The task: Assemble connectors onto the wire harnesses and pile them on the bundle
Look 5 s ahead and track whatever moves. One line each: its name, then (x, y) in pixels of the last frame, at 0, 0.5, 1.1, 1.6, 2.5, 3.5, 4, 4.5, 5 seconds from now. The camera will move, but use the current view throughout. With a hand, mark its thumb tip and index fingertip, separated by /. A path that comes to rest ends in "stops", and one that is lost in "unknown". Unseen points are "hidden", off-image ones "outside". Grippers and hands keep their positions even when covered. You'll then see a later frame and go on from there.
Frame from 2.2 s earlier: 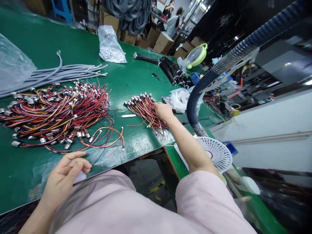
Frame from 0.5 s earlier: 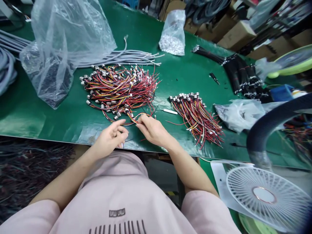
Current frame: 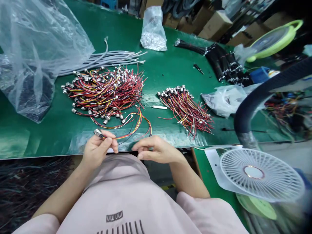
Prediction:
red, yellow and black wire harness with metal connector: (129, 135) (143, 143) (145, 148) (143, 147) (143, 148) (147, 141) stops
left hand: (112, 138)/(113, 138) (122, 147)/(123, 149) (128, 140)/(132, 142) (134, 140)/(138, 144) (127, 136)/(130, 134) (129, 138)/(131, 137) (129, 139)/(131, 139) (128, 137)/(129, 138) (127, 135)/(128, 135)
right hand: (135, 156)/(133, 151) (151, 130)/(151, 132) (165, 126)/(159, 136) unknown

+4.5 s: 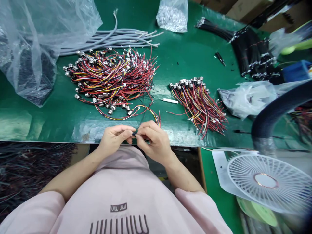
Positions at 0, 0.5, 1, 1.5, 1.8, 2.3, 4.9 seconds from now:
red, yellow and black wire harness with metal connector: (155, 136) (154, 137) (156, 138) (153, 135) (151, 137) (150, 137) (211, 103)
left hand: (135, 131)/(135, 132) (135, 130)/(135, 129) (129, 125)/(128, 127) (131, 127)/(129, 131) stops
right hand: (139, 134)/(138, 139) (140, 134)/(138, 137) (147, 137)/(142, 136) (138, 136)/(135, 134) (139, 133)/(137, 136) (134, 132)/(134, 134) (200, 97)/(198, 98)

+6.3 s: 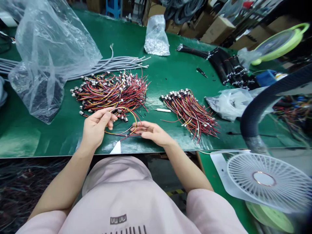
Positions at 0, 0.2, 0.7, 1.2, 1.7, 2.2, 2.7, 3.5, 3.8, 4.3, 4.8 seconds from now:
red, yellow and black wire harness with metal connector: (132, 112) (129, 109) (130, 105) (127, 121) (135, 123) (144, 118) (141, 132) (178, 124) (177, 123) (163, 126) (163, 137)
left hand: (111, 112)/(114, 109) (110, 110)/(111, 107) (103, 112)/(104, 107) (133, 124)/(139, 121) (149, 127)/(145, 134) (144, 125)/(136, 134) (151, 134)/(145, 142) (146, 144)/(149, 134) (152, 134)/(155, 123) (148, 138)/(152, 148) (139, 136)/(138, 134)
right hand: (141, 133)/(134, 125) (137, 141)/(130, 132) (152, 114)/(145, 114) (149, 132)/(144, 121) (150, 122)/(149, 127) (176, 105)/(174, 112) (181, 132)/(186, 117) (186, 126)/(177, 134) (189, 126)/(178, 133) (172, 125)/(160, 129) (169, 140)/(167, 148)

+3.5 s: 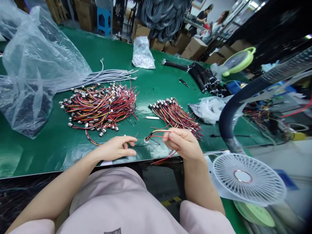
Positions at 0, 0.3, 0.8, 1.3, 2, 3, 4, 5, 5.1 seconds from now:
red, yellow and black wire harness with metal connector: (166, 131) (165, 130) (151, 134) (151, 144) (149, 153) (145, 152) stops
left hand: (136, 153)/(139, 142) (140, 143)/(143, 131) (136, 147)/(142, 155) (128, 145)/(127, 143) (128, 153)/(127, 149) (128, 153)/(130, 147) (129, 153)/(130, 151) (128, 149)/(128, 145) (127, 147)/(127, 145)
right hand: (169, 133)/(163, 141) (170, 133)/(162, 140) (156, 133)/(147, 137) (155, 147)/(155, 155) (136, 153)/(133, 154) (132, 149)/(130, 153) (135, 151)/(135, 155) (133, 148)/(131, 151) (135, 146)/(132, 150)

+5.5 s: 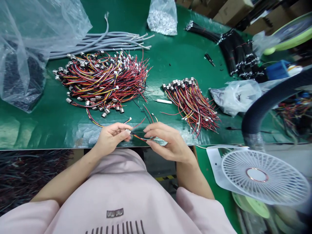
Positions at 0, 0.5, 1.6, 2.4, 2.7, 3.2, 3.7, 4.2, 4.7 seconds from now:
red, yellow and black wire harness with metal connector: (150, 139) (150, 140) (150, 137) (145, 140) (144, 137) (145, 135) (147, 139) (149, 141) (146, 143)
left hand: (132, 132)/(132, 130) (132, 133)/(132, 130) (134, 137)/(135, 131) (130, 129)/(130, 130) (131, 128)/(128, 128) (128, 126)/(126, 128) (126, 126)/(127, 129) (124, 123)/(125, 127) (124, 123)/(125, 126)
right hand: (149, 140)/(145, 140) (148, 138)/(146, 141) (138, 135)/(135, 139) (133, 135)/(135, 140) (132, 135)/(135, 137) (134, 134)/(136, 136) (149, 129)/(145, 135) (154, 144)/(152, 144) (146, 144)/(148, 145)

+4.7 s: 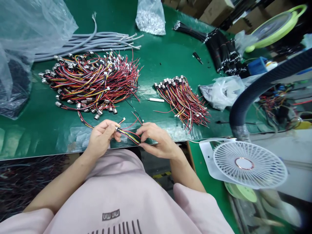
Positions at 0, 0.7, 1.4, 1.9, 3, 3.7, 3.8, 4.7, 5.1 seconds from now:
red, yellow and black wire harness with metal connector: (140, 142) (143, 144) (145, 143) (143, 139) (140, 138) (140, 137) stops
left hand: (117, 124)/(118, 127) (118, 125)/(119, 127) (121, 128)/(120, 128) (126, 133)/(124, 132) (125, 135)/(125, 132) (125, 134)/(124, 131) stops
right hand: (140, 144)/(142, 144) (145, 145)/(145, 148) (146, 145)/(145, 148) (138, 138)/(137, 141) (139, 138)/(135, 139) (137, 136)/(135, 138) (136, 136)/(134, 138) (130, 135)/(128, 136) (130, 134)/(127, 137)

